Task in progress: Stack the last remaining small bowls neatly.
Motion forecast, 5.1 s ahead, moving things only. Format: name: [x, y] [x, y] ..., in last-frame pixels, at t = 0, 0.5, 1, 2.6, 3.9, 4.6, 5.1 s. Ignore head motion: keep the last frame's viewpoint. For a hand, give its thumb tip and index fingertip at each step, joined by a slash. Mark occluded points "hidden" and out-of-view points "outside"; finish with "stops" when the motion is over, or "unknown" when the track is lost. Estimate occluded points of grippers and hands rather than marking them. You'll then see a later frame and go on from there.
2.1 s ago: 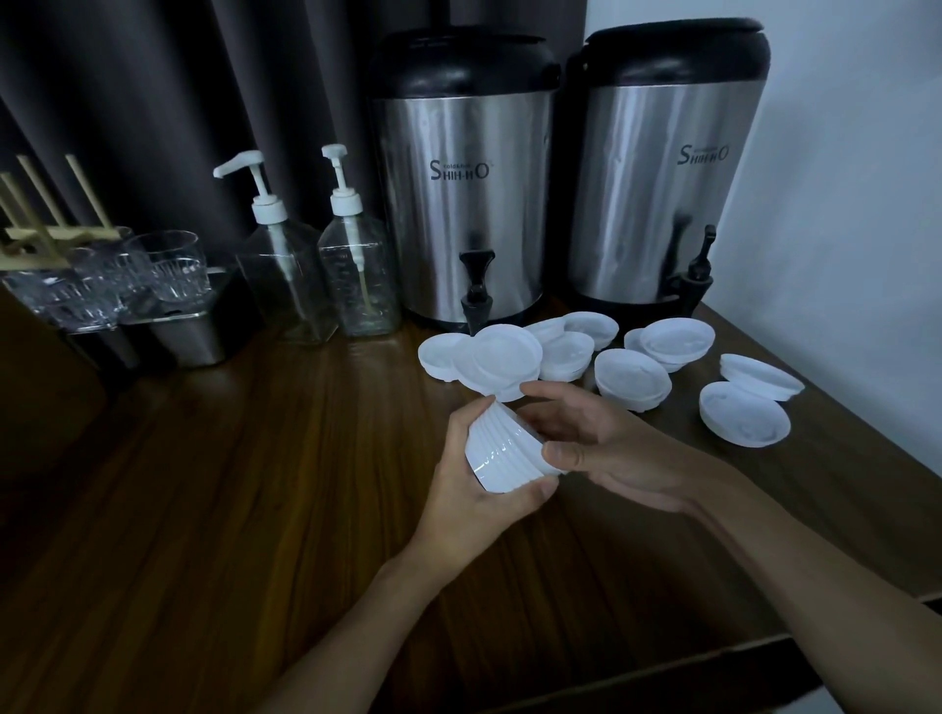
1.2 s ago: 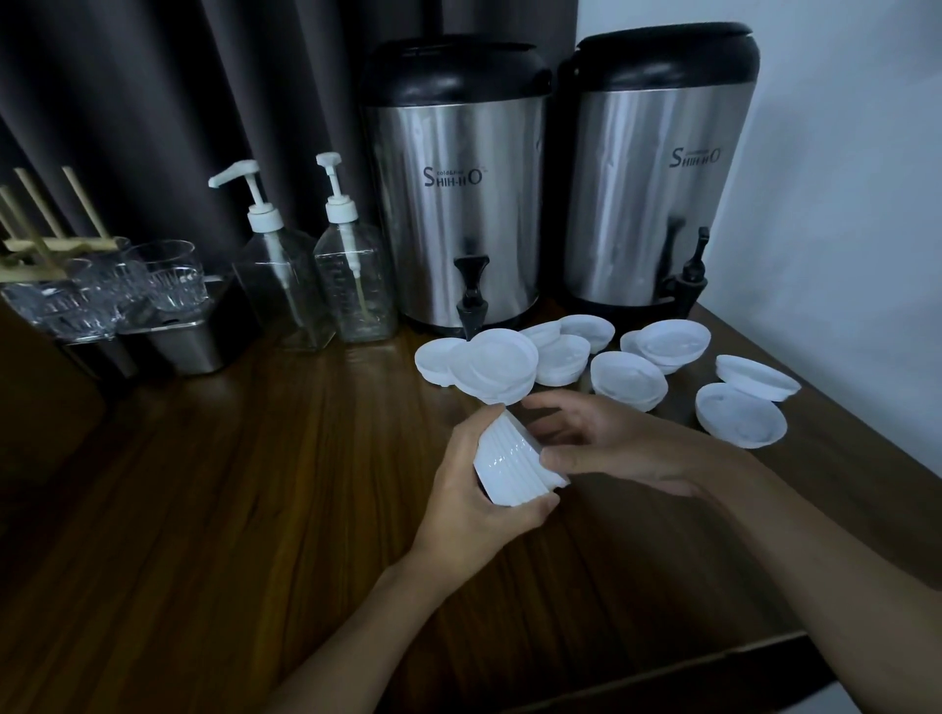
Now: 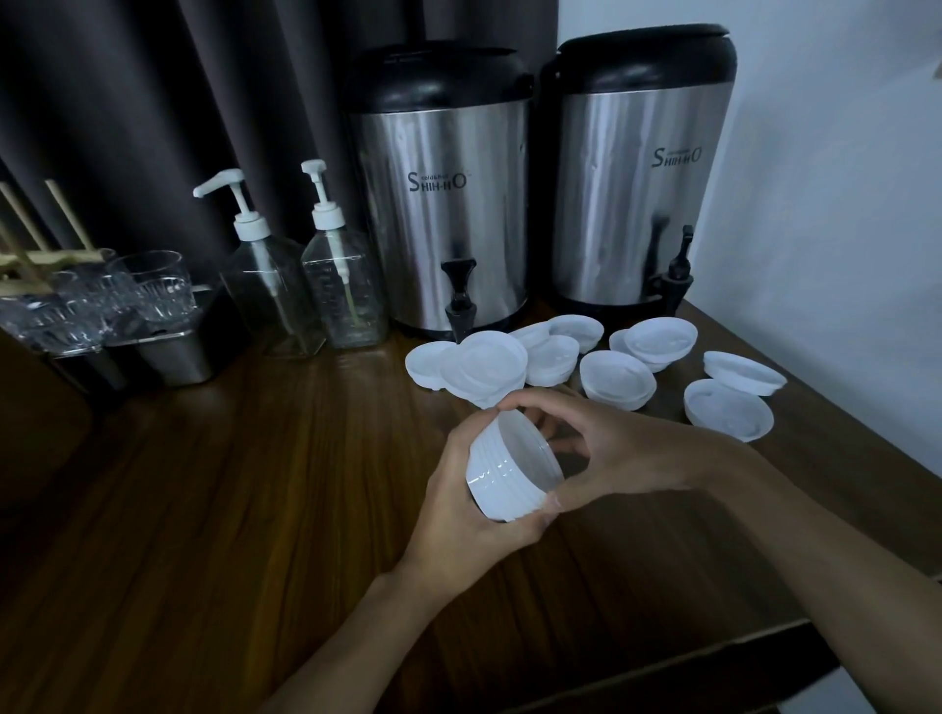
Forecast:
stack of small white bowls: [512, 467] [504, 467] [496, 462] [494, 461] [319, 400] outside outside
left hand: [557, 500]/[508, 402] [546, 503]/[501, 411] [546, 499]/[490, 404] [543, 492]/[488, 402] [374, 446]/[297, 339] outside outside
right hand: [540, 509]/[493, 407] [523, 486]/[490, 405] [544, 426]/[520, 362] [509, 477]/[477, 392] [314, 410]/[306, 373] outside outside

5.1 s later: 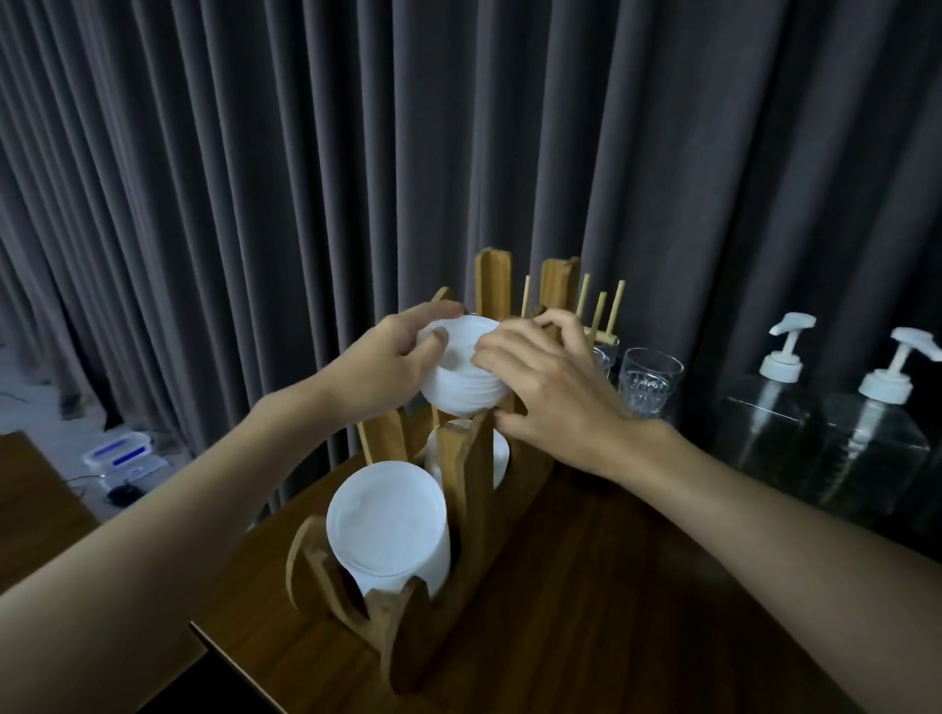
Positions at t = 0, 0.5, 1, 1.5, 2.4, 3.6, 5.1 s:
stack of small white bowls: [464, 365] [458, 394] [456, 419] [454, 421] [457, 425] [594, 472] hidden
left hand: [452, 326]/[467, 308] [446, 419]/[453, 362] [438, 434]/[445, 357] [439, 440]/[433, 344] [435, 438]/[432, 357] outside outside
right hand: [497, 406]/[479, 359] [500, 444]/[484, 411] [488, 477]/[483, 467] [486, 476]/[466, 471] [493, 461]/[481, 423] outside outside

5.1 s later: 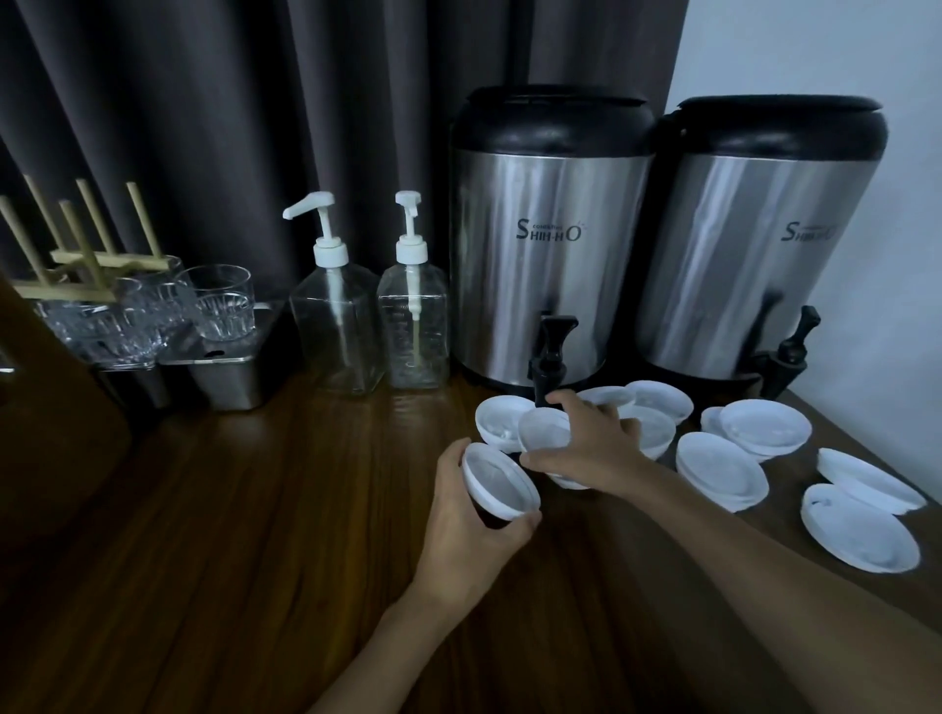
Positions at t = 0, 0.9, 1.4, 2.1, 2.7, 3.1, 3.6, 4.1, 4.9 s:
small white bowl stack: [499, 481] [518, 493] [520, 485] [526, 489] [510, 485] [512, 489] [514, 491] [520, 502] [506, 496]
small white bowl: [548, 434] [533, 477] [527, 479] hidden hidden hidden hidden hidden hidden
small white bowl: [568, 478] [568, 478] [568, 478] [568, 478] [572, 455] [567, 460] [559, 457] [534, 487] hidden
left hand: [541, 519]/[478, 438] [560, 529]/[517, 440] [553, 521]/[517, 451] [571, 530]/[513, 439] [546, 521]/[496, 440] [552, 522]/[495, 439] [554, 524]/[501, 442] [568, 535]/[526, 443] [545, 534]/[507, 450]
right hand: [519, 449]/[547, 391] [525, 487]/[522, 422] [529, 495]/[521, 432] [532, 493]/[519, 426] [562, 480]/[562, 398] [559, 483]/[555, 406] [548, 474]/[552, 404] [541, 510]/[524, 431] [520, 458]/[499, 444]

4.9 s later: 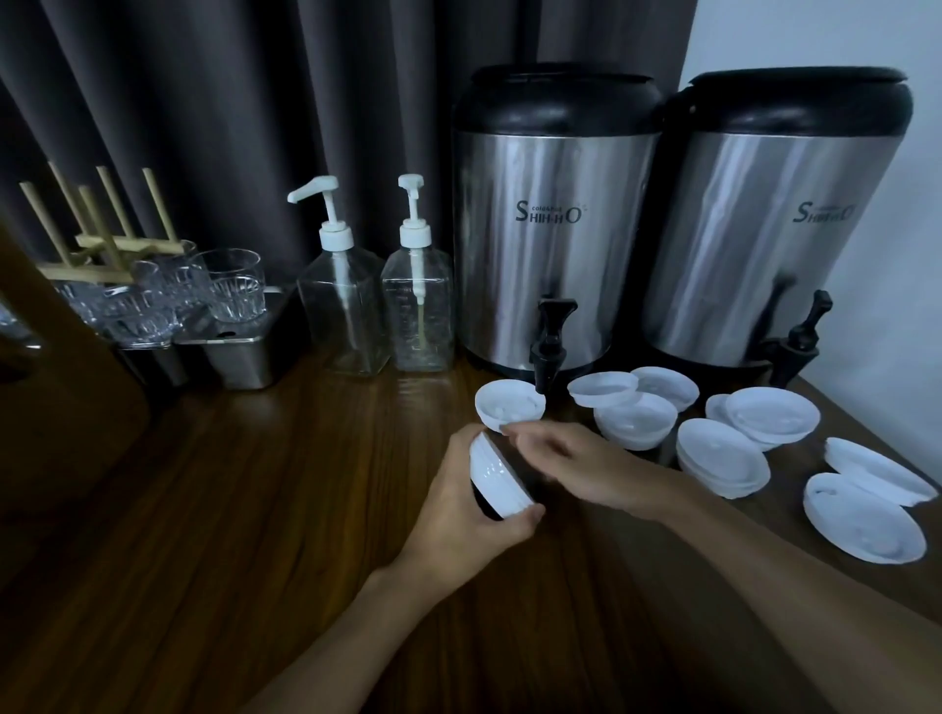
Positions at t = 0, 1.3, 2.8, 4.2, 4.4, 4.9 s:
small white bowl stack: [499, 476] [480, 471] [475, 466] [564, 493] [562, 478] [565, 470]
small white bowl: [509, 402] [534, 424] hidden hidden hidden hidden
left hand: [536, 513]/[501, 431] [521, 504]/[469, 419] [518, 497]/[460, 414] [611, 540]/[574, 427] [605, 522]/[564, 424] [610, 511]/[568, 417]
right hand: [514, 438]/[495, 425] [517, 447]/[530, 384] [509, 479]/[521, 404] [572, 484]/[570, 435] [573, 455]/[555, 445] [604, 397]/[599, 387]

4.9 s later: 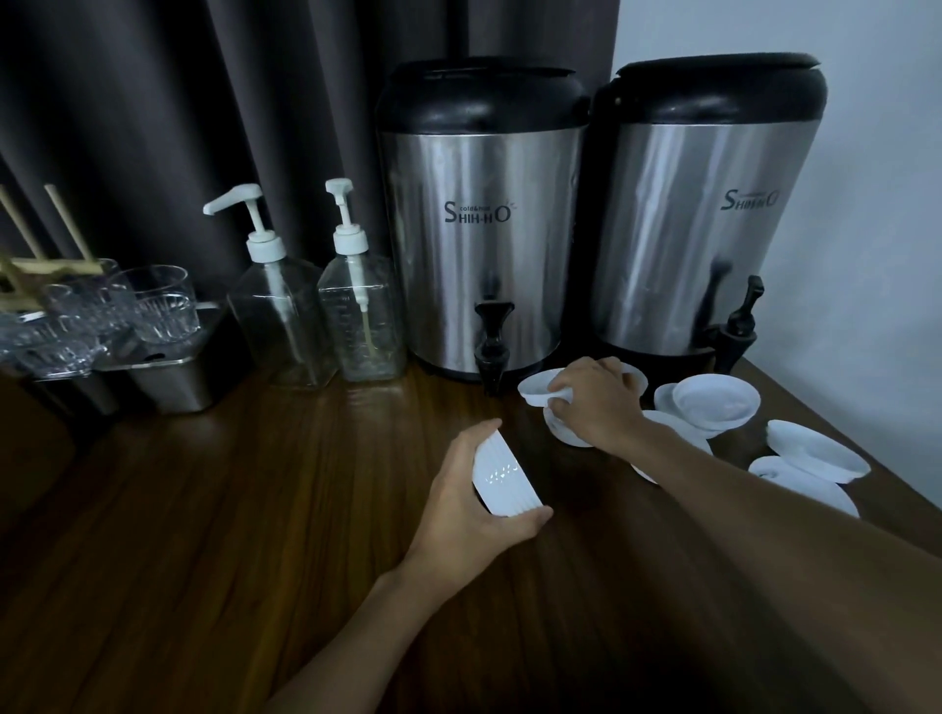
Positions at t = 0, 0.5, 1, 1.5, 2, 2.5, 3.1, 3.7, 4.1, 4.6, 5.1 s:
small white bowl stack: [505, 477] [498, 471] [488, 466] [506, 485] [504, 480] [506, 479] [502, 475] [490, 468] [478, 461] [479, 460] [491, 469]
small white bowl: [546, 387] [553, 381] [505, 449] hidden hidden hidden hidden hidden hidden hidden hidden
small white bowl: [567, 427] [567, 427] [567, 427] [567, 427] [567, 427] [566, 417] [557, 415] [513, 450] [495, 439] [491, 439] hidden
left hand: [552, 515]/[506, 422] [548, 507]/[497, 417] [539, 497]/[491, 417] [553, 520]/[504, 417] [552, 515]/[504, 421] [551, 515]/[509, 424] [550, 509]/[502, 420] [536, 499]/[479, 414] [527, 486]/[466, 406] [528, 485]/[468, 406] [540, 499]/[484, 409]
right hand: [552, 395]/[549, 385] [567, 397]/[563, 398] [516, 473]/[515, 488] [510, 482]/[508, 427] [533, 422]/[557, 375] [548, 434]/[578, 384] [541, 430]/[567, 382] [524, 462]/[516, 424] [508, 455]/[504, 428] [505, 469]/[500, 408] [519, 485]/[500, 407]

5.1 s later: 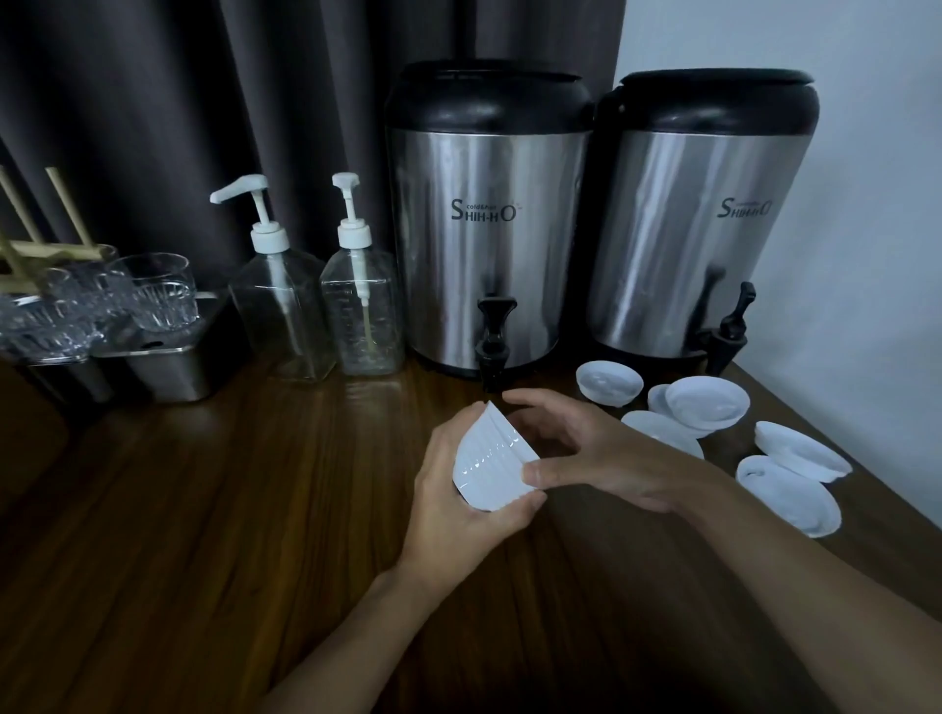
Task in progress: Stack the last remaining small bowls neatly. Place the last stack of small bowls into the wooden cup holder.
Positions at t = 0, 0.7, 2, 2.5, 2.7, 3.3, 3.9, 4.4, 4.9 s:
small white bowl stack: [493, 461] [498, 465] [496, 462] [170, 400] outside outside outside outside outside
left hand: [541, 490]/[488, 402] [538, 496]/[493, 410] [539, 486]/[494, 406] [200, 390]/[124, 327] outside outside outside outside outside
right hand: [520, 477]/[502, 401] [525, 478]/[492, 396] [509, 452]/[499, 397] [207, 508]/[205, 386] outside outside outside outside outside

